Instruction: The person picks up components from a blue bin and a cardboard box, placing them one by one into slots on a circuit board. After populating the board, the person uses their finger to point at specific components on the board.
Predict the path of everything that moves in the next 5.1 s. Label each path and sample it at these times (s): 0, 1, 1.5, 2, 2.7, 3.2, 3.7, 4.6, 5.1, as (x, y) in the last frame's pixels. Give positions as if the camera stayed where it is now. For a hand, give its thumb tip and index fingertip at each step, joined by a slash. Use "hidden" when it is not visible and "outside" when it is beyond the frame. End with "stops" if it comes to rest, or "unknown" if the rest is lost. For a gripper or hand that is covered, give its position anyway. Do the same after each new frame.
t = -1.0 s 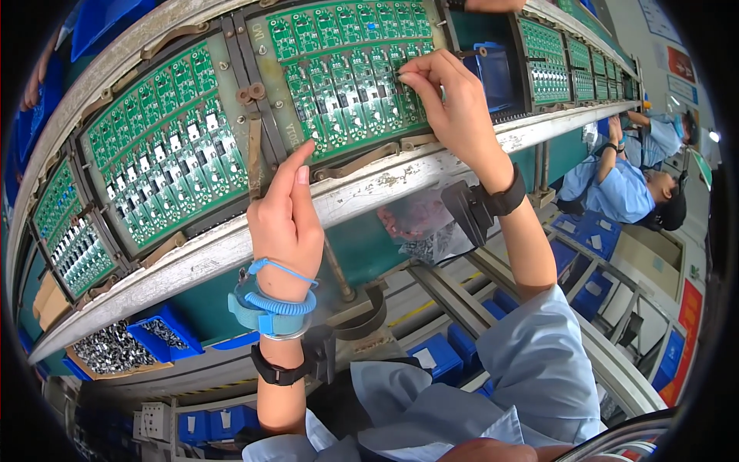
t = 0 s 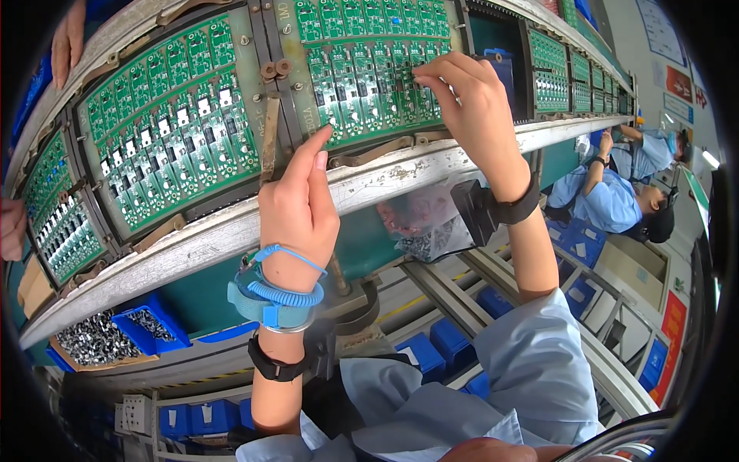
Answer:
small black electronic component: hidden hidden hidden hidden (396, 198) (416, 140) (402, 74) (395, 75) (389, 75)
left hand: (317, 155)/(328, 128) (313, 155)/(324, 127) (315, 177)/(323, 146) (253, 265)/(331, 164) (375, 193)/(402, 192) (356, 180)/(363, 158) (321, 165)/(321, 144) stops
right hand: (427, 78)/(421, 73) (428, 86)/(418, 74) (473, 154)/(431, 104) (367, 300)/(346, 274) (423, 217)/(417, 181) (425, 161)/(416, 131) (415, 77)/(412, 65) (409, 76)/(409, 70) (402, 78)/(404, 73)

